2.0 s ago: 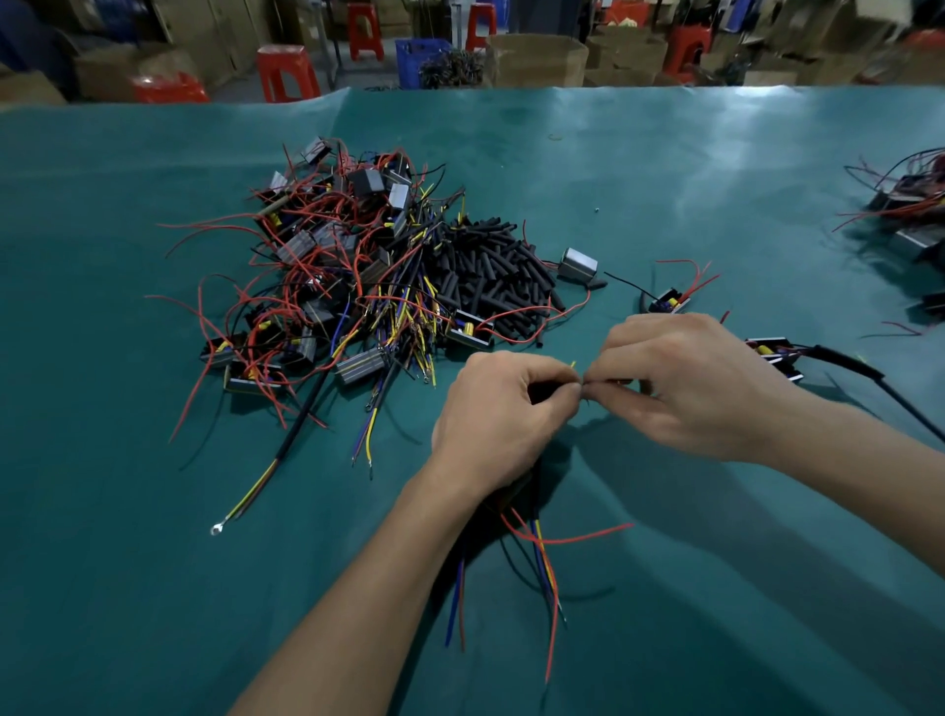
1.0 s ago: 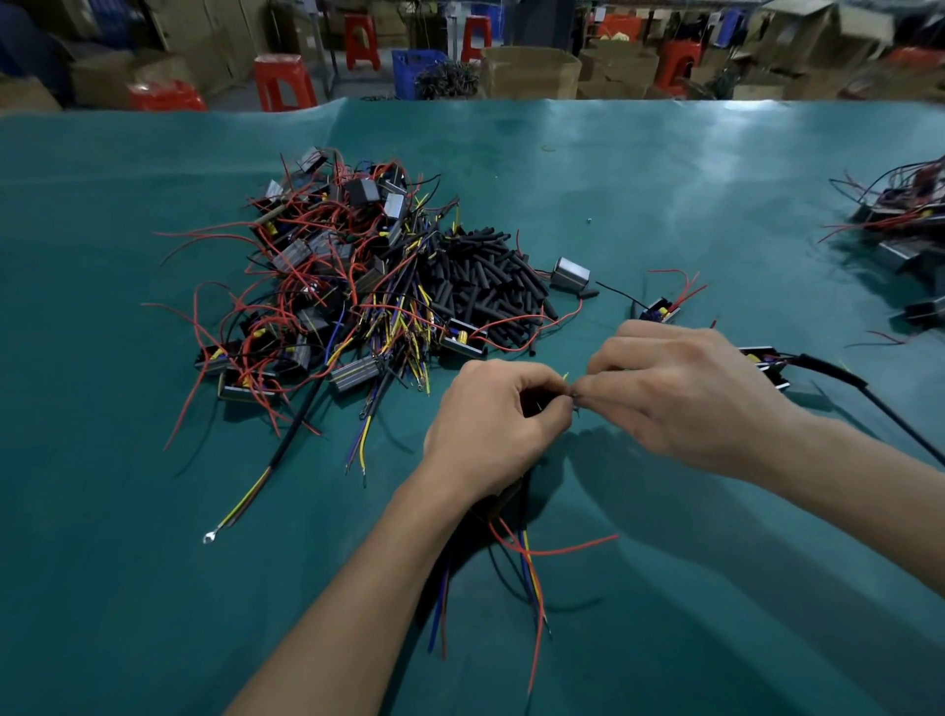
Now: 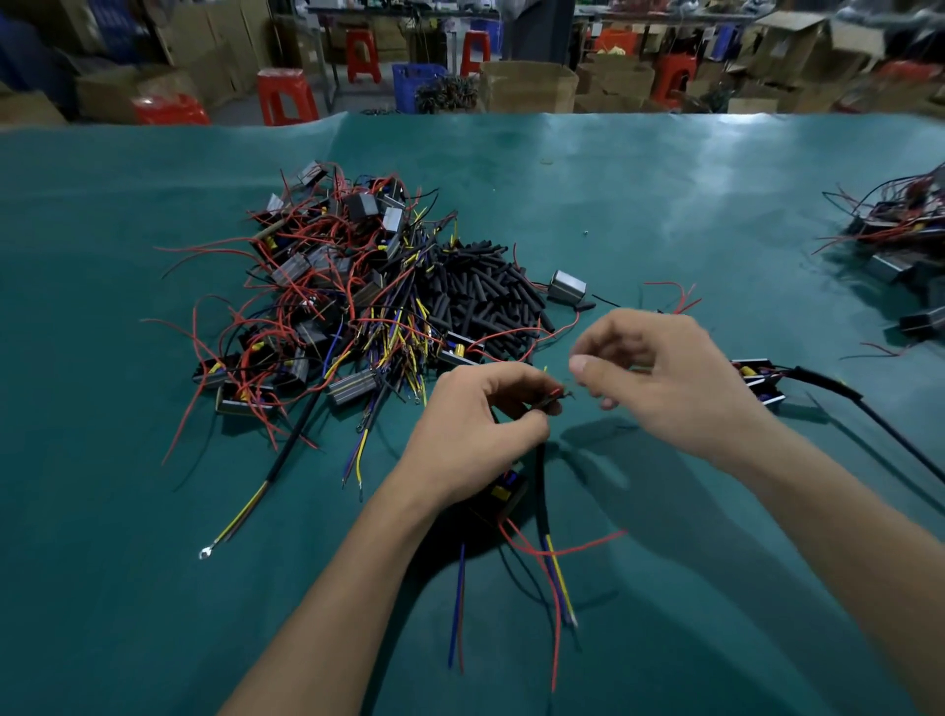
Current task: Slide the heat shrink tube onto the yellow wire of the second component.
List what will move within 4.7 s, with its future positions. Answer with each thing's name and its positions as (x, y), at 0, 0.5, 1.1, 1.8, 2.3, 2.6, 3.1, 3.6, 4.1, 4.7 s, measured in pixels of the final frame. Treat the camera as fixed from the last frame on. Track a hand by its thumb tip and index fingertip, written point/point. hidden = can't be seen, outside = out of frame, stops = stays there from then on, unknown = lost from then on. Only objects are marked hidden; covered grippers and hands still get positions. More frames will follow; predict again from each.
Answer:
wired modules with long black cable: (540, 450) (562, 386) (598, 407) (589, 413) (592, 412) (604, 417) (609, 411) (590, 416) (591, 425) (613, 422)
left hand: (538, 417)/(562, 395) (552, 416)/(537, 394) (574, 419)/(569, 411) (570, 426)/(585, 409) (557, 431)/(566, 422) (575, 429)/(583, 418) (587, 421)/(589, 421) (549, 426)/(555, 414) (548, 430)/(565, 412) (564, 430)/(567, 421)
right hand: (576, 365)/(577, 365) (584, 412)/(566, 383) (596, 397)/(604, 406) (585, 396)/(596, 412) (596, 414)/(600, 418) (599, 420)/(604, 417) (605, 410)/(596, 409) (594, 424)/(603, 408) (583, 424)/(584, 426) (631, 431)/(628, 422)

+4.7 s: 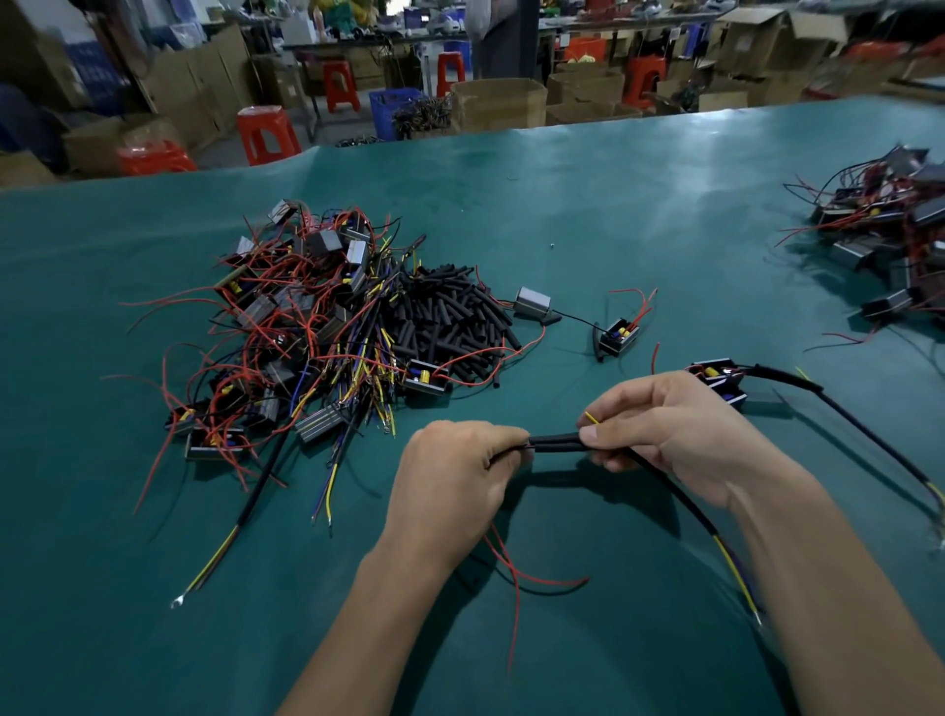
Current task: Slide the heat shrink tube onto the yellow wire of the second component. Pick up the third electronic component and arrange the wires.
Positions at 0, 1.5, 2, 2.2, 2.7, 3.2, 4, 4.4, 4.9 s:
wired modules with long black cable: (552, 443) (638, 366) stops
module pair with red, black and blue wires: hidden hidden (360, 322) (413, 278) (480, 477) (491, 486) (471, 477) stops
left hand: (524, 449)/(529, 439) (419, 413)/(419, 410) (388, 395)/(393, 387) (361, 376)/(369, 377) (478, 412)/(490, 397) (448, 415)/(474, 409) (429, 385)/(437, 389) (457, 395)/(447, 379) (484, 393)/(508, 405)
right hand: (585, 445)/(585, 436) (328, 373)/(302, 326) (344, 232)/(333, 223) (377, 156)/(377, 148) (460, 368)/(472, 374) (486, 391)/(492, 383) (496, 463)/(478, 429) (459, 462)/(499, 450) (494, 432)/(480, 440)

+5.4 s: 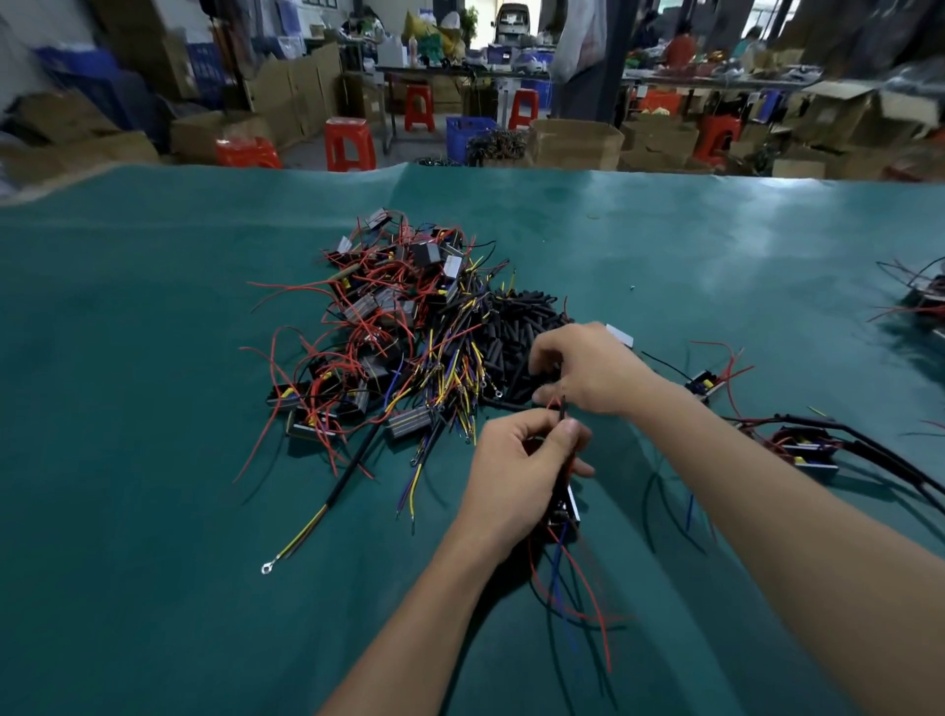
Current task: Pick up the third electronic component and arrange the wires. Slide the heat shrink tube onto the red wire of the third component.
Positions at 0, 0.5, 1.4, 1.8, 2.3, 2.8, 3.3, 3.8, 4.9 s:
module pair with red, black and blue wires: (561, 509) (561, 510) (565, 519) (564, 516) (566, 523) stops
black heat shrink tube: hidden hidden (644, 380) (637, 380) (644, 393) (648, 401) (654, 406) (650, 400) (653, 416)
black heat shrink tube: hidden hidden (639, 413) (627, 417) (631, 430) (668, 453) (682, 462) (677, 463) (701, 474)
left hand: (569, 423)/(582, 445) (571, 441)/(583, 440) (593, 440)/(607, 455) (595, 440)/(608, 456) (603, 448)/(607, 465) (599, 455)/(611, 475) (599, 457)/(610, 478) (600, 453)/(609, 477) (601, 455)/(606, 484)
right hand: (537, 397)/(534, 375) (544, 380)/(543, 374) (642, 400)/(634, 379) (626, 405)/(624, 379) (628, 411)/(623, 404) (639, 423)/(624, 415) (650, 425)/(633, 418) (636, 419)/(634, 414) (645, 438)/(634, 437)

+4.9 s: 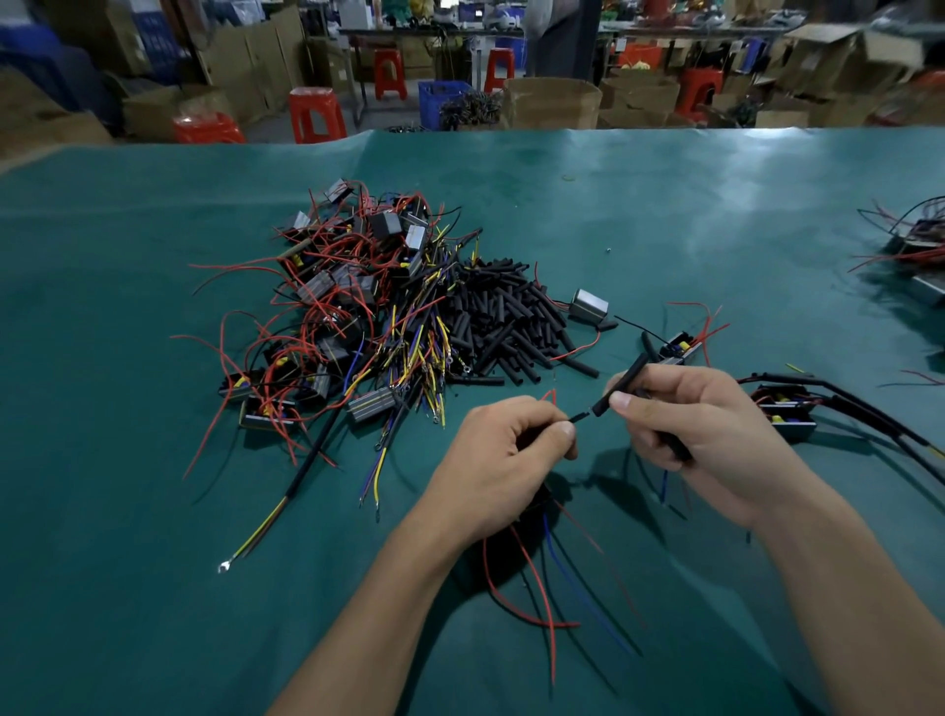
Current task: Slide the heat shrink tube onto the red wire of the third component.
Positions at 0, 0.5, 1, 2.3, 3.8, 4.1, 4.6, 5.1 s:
module pair with red, black and blue wires: (534, 505) (535, 502) (534, 501) (535, 502) (537, 492) (541, 497) (541, 494) (548, 482)
black heat shrink tube: (622, 382) (601, 377) (626, 362) (615, 376) (591, 371) (592, 367) stops
black heat shrink tube: (672, 440) (647, 439) (676, 382) (668, 386) (640, 403) (638, 408) stops
left hand: (569, 427)/(575, 456) (562, 419)/(574, 449) (568, 422)/(581, 440) (559, 424)/(584, 433) (552, 404)/(579, 395) (549, 407)/(577, 392) (547, 405)/(569, 409) (567, 415)/(561, 354)
right hand: (613, 406)/(603, 406) (593, 393)/(603, 404) (610, 373)/(616, 387) (605, 390)/(628, 410) (578, 384)/(574, 386) (585, 378)/(589, 387) (577, 382)/(573, 386) (584, 381)/(586, 397)

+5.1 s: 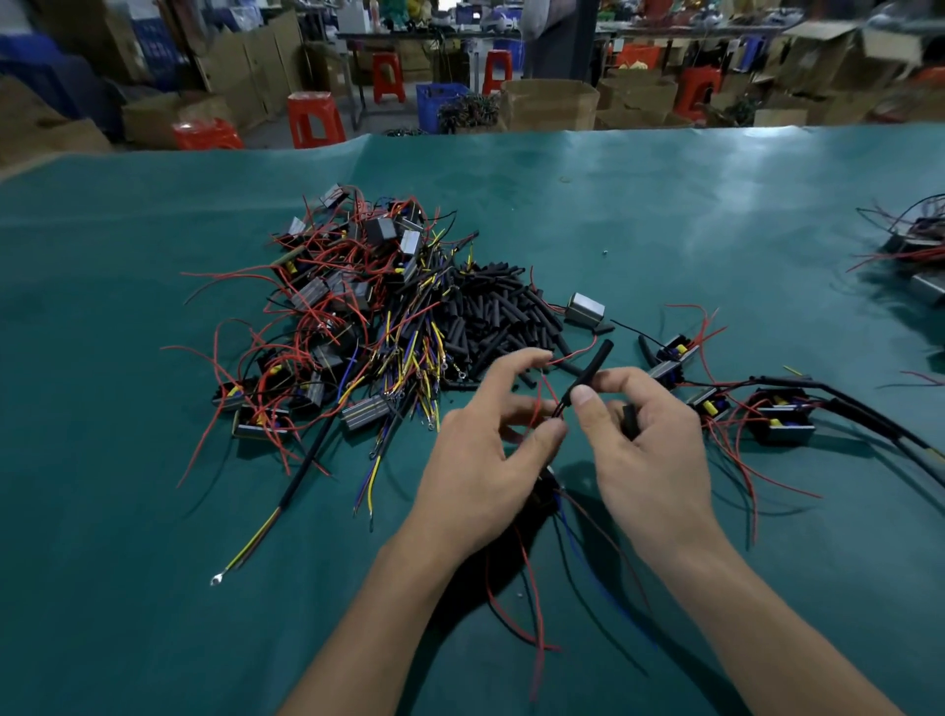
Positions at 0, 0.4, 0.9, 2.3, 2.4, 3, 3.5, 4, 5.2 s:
module pair with red, black and blue wires: (543, 492) (559, 469) (556, 472) (542, 477) (546, 481) (568, 498) (568, 504) (567, 507) (561, 517)
black heat shrink tube: (589, 371) (614, 360) (616, 359) (549, 402) (552, 402) (563, 416) (563, 414) (561, 417) (569, 422)
black heat shrink tube: (631, 421) (651, 412) hidden (605, 439) (614, 434) (651, 400) (650, 406) hidden (635, 371)
left hand: (563, 422)/(555, 361) (561, 455)/(555, 449) (552, 447)/(551, 440) (557, 418)/(566, 414) (555, 412)/(564, 411) (569, 431)/(565, 438) (570, 426)/(573, 434) (581, 429)/(582, 439) (581, 434)/(579, 445)
right hand: (579, 388)/(581, 404) (601, 375)/(604, 394) (608, 369)/(606, 382) (549, 436)/(569, 453) (553, 434)/(568, 449) (590, 385)/(590, 374) (588, 397)/(577, 416) (607, 365)/(592, 392) (615, 377)/(621, 334)

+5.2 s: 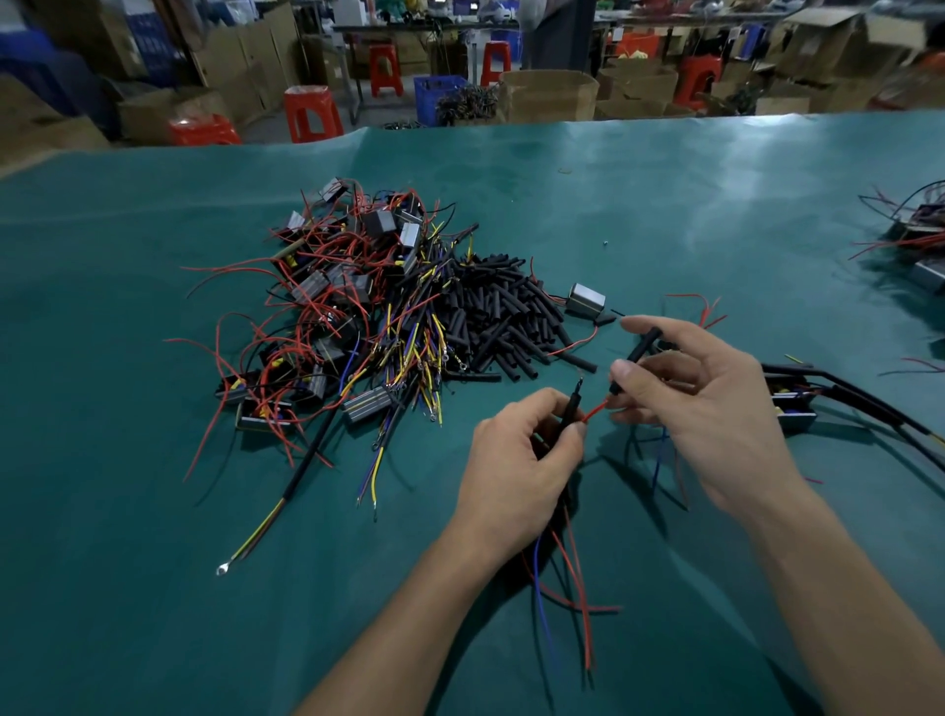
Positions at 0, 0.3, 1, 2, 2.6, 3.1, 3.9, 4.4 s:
module pair with red, black and blue wires: (563, 505) (561, 500) (558, 497) (557, 503) (558, 507) (544, 498) (558, 492) (563, 476)
black heat shrink tube: (570, 410) (562, 408) (557, 405) (537, 410) (546, 408) (560, 422) (570, 437) (555, 446)
black heat shrink tube: (635, 359) (635, 365) (634, 361) (622, 367) (599, 377) (601, 376) (602, 376) (614, 370)
left hand: (582, 422)/(580, 433) (575, 420)/(579, 427) (573, 415)/(575, 424) (569, 405)/(574, 412) (575, 406)/(550, 408) (560, 462)/(560, 429) (581, 459)/(567, 440) (577, 452)/(559, 444)
right hand: (615, 366)/(621, 322) (617, 366)/(618, 344) (619, 362)/(615, 339) (612, 378)/(614, 353) (573, 396)/(581, 358) (578, 387)/(593, 344) (584, 387)/(592, 362) (594, 376)/(606, 361)

